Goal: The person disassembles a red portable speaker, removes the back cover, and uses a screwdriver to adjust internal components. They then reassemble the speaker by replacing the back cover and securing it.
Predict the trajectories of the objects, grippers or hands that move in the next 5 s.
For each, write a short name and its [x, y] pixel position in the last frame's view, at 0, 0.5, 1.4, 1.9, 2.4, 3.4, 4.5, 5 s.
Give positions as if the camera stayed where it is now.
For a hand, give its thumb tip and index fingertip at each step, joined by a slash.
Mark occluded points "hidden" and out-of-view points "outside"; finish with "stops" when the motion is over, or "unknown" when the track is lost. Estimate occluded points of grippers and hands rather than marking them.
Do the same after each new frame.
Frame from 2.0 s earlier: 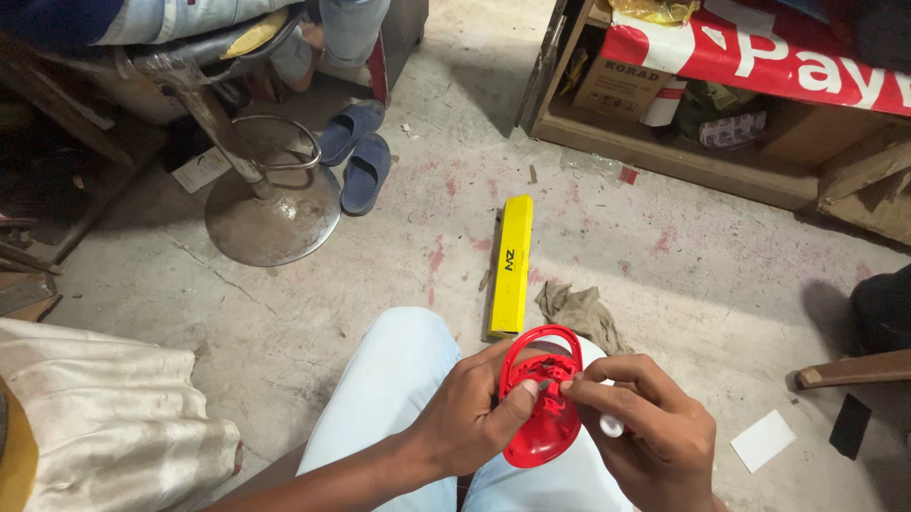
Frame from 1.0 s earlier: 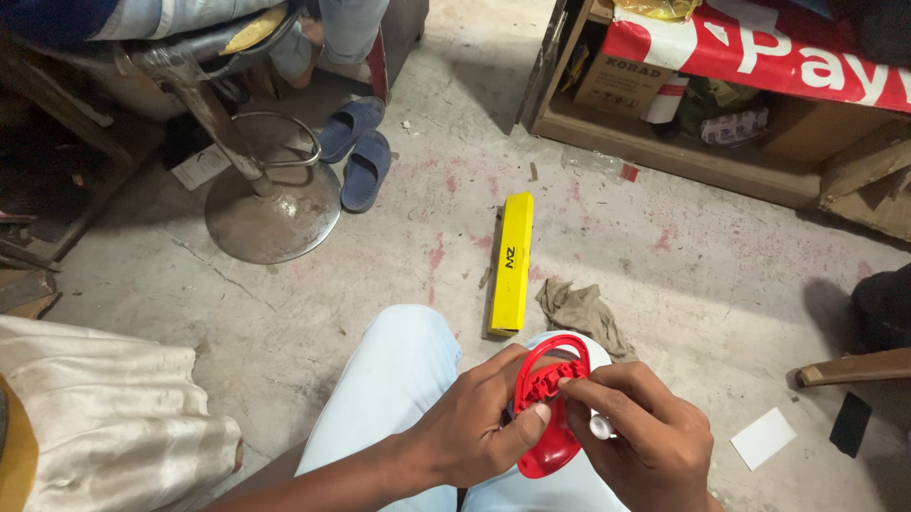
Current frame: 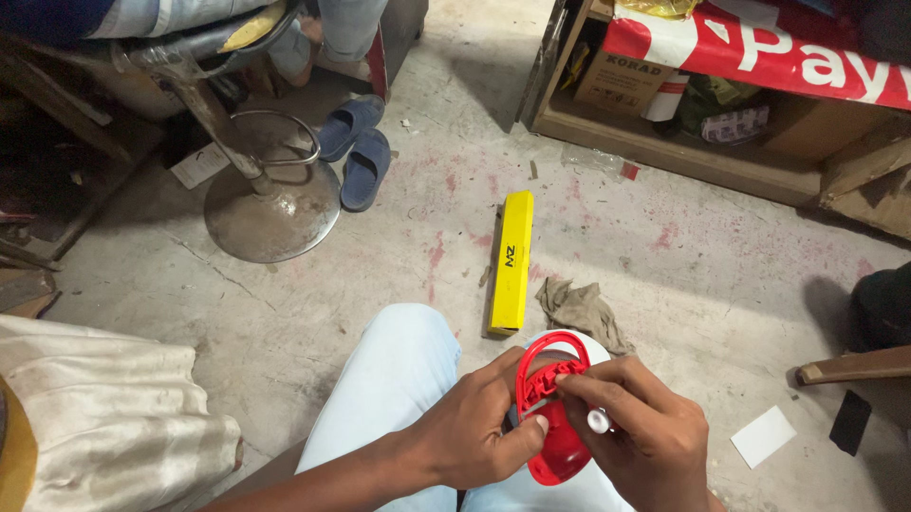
red speaker body with open shell: [552, 412] [546, 414] [539, 406] [535, 401] [533, 395] [541, 402] [550, 431] [549, 443]
red screwdriver with white cap: [599, 422] [614, 408] [650, 381] [648, 381] [630, 392] [619, 396] [605, 391] [593, 398]
left hand: [538, 423]/[566, 372] [535, 382]/[569, 381] [518, 353]/[545, 391] [512, 350]/[543, 386] [514, 348]/[551, 371] [531, 380]/[556, 364] [535, 392]/[549, 415] [530, 408]/[517, 424]
right hand: [569, 399]/[567, 378] [560, 388]/[581, 361] [611, 354]/[606, 343] [607, 355]/[605, 342] [582, 378]/[585, 348] [576, 381]/[583, 358] [570, 402]/[560, 386] [568, 417]/[550, 400]

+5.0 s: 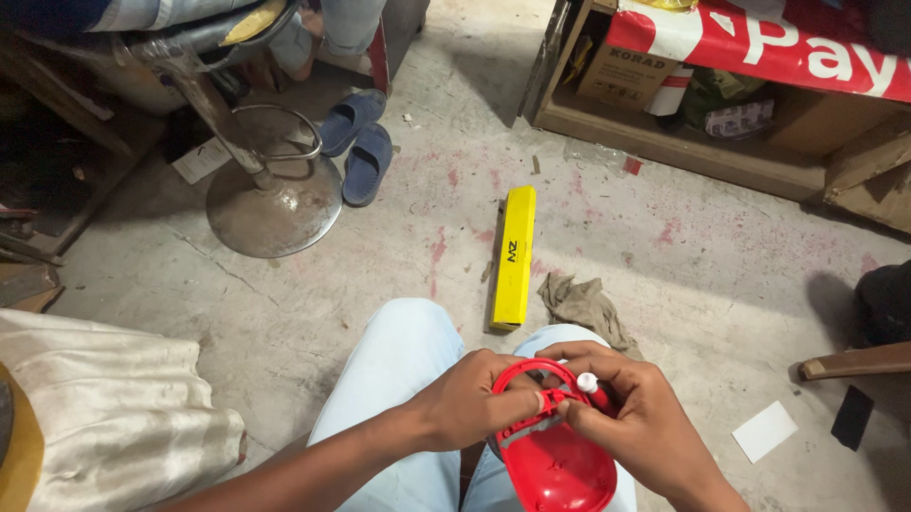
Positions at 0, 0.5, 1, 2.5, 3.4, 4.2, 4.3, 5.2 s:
red speaker body with open shell: [551, 437] [548, 372] [536, 404] [542, 378] [548, 390] stops
red screwdriver with white cap: [595, 393] [649, 364] [582, 411] [632, 379] [631, 381] [623, 386] [623, 385] [631, 379]
left hand: [533, 402]/[519, 418] [516, 338]/[530, 369] [516, 360]/[524, 394] [515, 351]/[528, 352] [530, 368]/[550, 353] [535, 390]/[554, 364] [536, 397]/[551, 369] [536, 376]/[553, 360]
right hand: [570, 411]/[552, 394] [601, 354]/[605, 345] [566, 408]/[552, 376] [589, 364]/[595, 358] [580, 365]/[598, 364] [582, 381]/[582, 369] [584, 383]/[582, 373] [587, 368]/[586, 366]

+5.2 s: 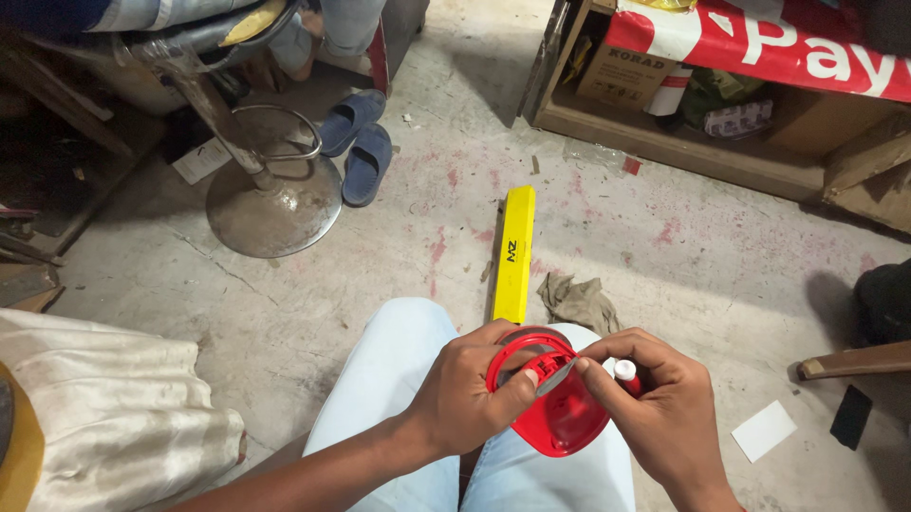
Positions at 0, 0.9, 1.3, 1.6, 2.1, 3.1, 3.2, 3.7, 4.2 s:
red speaker body with open shell: [551, 391] [536, 372] [527, 398] [528, 399] [527, 400] [531, 371] [529, 361] [526, 335] [534, 342]
red screwdriver with white cap: [629, 378] [588, 429] [563, 438] [559, 442] [550, 447] [557, 421] [565, 412] [575, 370] [603, 349]
left hand: [535, 375]/[552, 359] [516, 340]/[510, 368] [524, 363]/[525, 398] [525, 366]/[525, 401] [526, 373]/[523, 411] [517, 344]/[521, 380] [511, 335]/[518, 367] [502, 310]/[515, 334] [517, 327]/[516, 310]
right hand: [585, 367]/[585, 365] [559, 414]/[551, 391] [548, 429]/[532, 403] [548, 441]/[526, 411] [547, 450]/[521, 416] [546, 414]/[528, 382] [561, 406]/[539, 374] [543, 360]/[549, 331] [557, 338]/[549, 318]

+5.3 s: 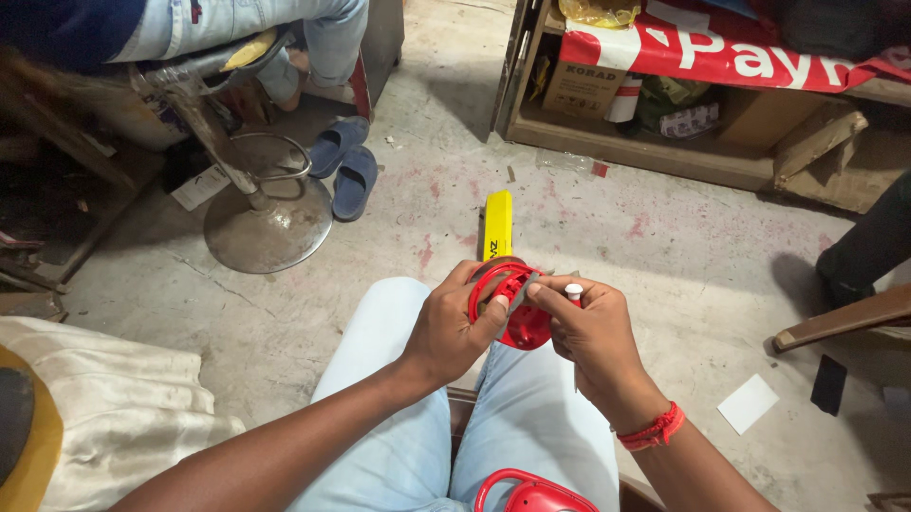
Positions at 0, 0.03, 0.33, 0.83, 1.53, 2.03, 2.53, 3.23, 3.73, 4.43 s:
red screwdriver with white cap: [575, 299] [574, 298] [572, 301] [601, 295] [568, 313] [573, 308] [570, 309] [560, 314] [574, 312] [636, 292]
left hand: [502, 300]/[509, 287] [502, 298]/[509, 287] [500, 296]/[508, 287] [481, 275]/[496, 266] [507, 301]/[515, 291] [505, 335]/[514, 293] [505, 334]/[514, 296] [497, 284]/[506, 282] [494, 278]/[505, 294] [475, 258]/[473, 293]
right hand: [538, 289]/[532, 290] [538, 288]/[532, 289] [531, 294]/[526, 293] [559, 275]/[549, 277] [524, 303]/[516, 304] [530, 299]/[521, 303] [531, 302]/[522, 306] [531, 317]/[499, 302] [540, 302]/[515, 292] [718, 251]/[632, 264]

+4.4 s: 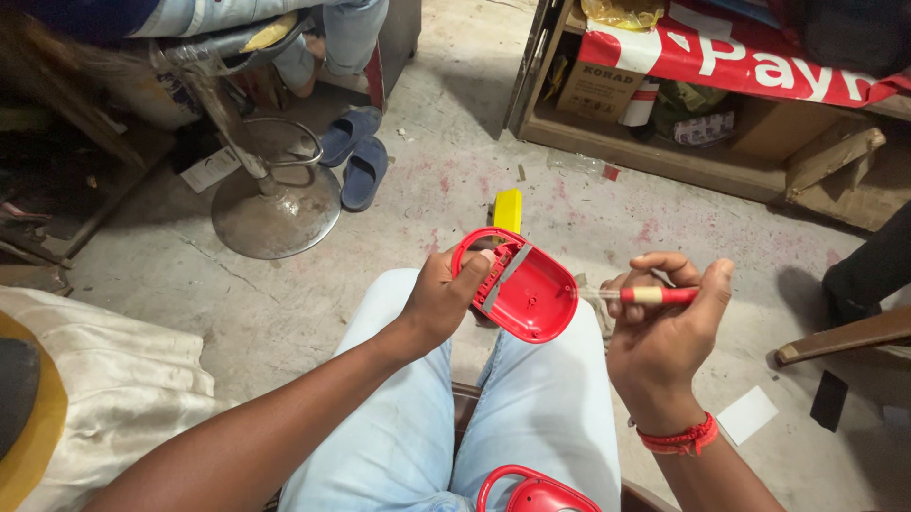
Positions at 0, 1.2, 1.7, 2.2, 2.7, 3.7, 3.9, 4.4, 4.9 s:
red speaker body with open shell: [517, 286] [483, 248] stops
red screwdriver with white cap: [648, 296] [528, 428] [522, 448] [514, 465] [519, 464] [577, 463] [583, 461] [593, 462] [500, 437]
left hand: [486, 254]/[481, 289] [445, 224]/[472, 239] stops
right hand: [733, 260]/[645, 268] [547, 459]/[535, 445] outside/[542, 464] outside/[530, 472] outside/[529, 466] outside/[503, 478] outside/[509, 470] outside/[519, 474] [505, 445]/[515, 434]

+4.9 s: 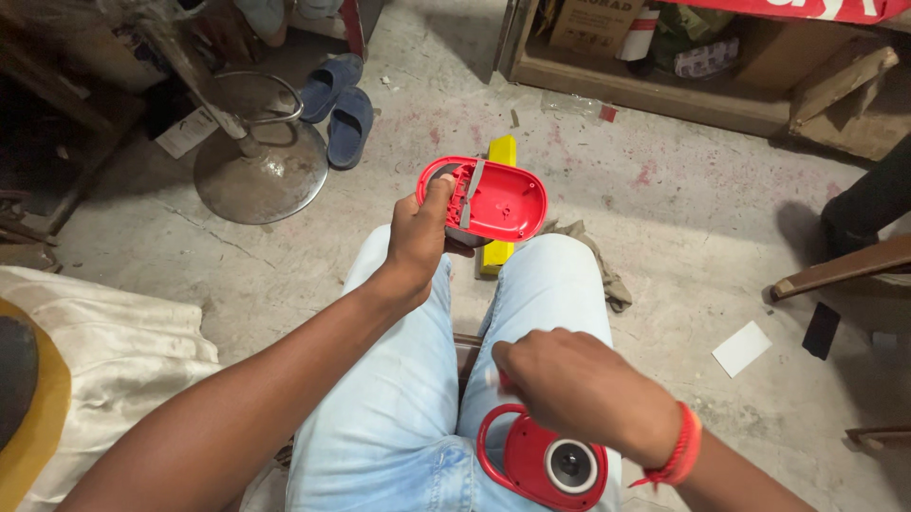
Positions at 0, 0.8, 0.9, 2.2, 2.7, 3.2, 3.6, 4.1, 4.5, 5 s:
red speaker body with open shell: [484, 201] [491, 204] [492, 204] [492, 226] [519, 251] [524, 262] stops
red speaker cover with white ring: [544, 458] [539, 455] [541, 455] [560, 228] [563, 246] [561, 250] stops
red screwdriver with white cap: [507, 383] [573, 475] [578, 473] [635, 242] [631, 260] [627, 260] [626, 260] [621, 263] stops
left hand: [444, 176]/[472, 191] [451, 179]/[480, 194] [453, 180]/[481, 194] [476, 197]/[494, 224] [509, 221]/[533, 247] [522, 226]/[544, 248] [521, 227]/[545, 243] [522, 226]/[545, 244] [500, 223]/[545, 240] [515, 217]/[553, 239]
right hand: [512, 390]/[521, 379] outside/[557, 388] outside/[569, 396] [563, 289]/[596, 193] [565, 302]/[595, 221] [561, 308]/[592, 221] [562, 307]/[591, 223] [561, 307]/[589, 221] stops

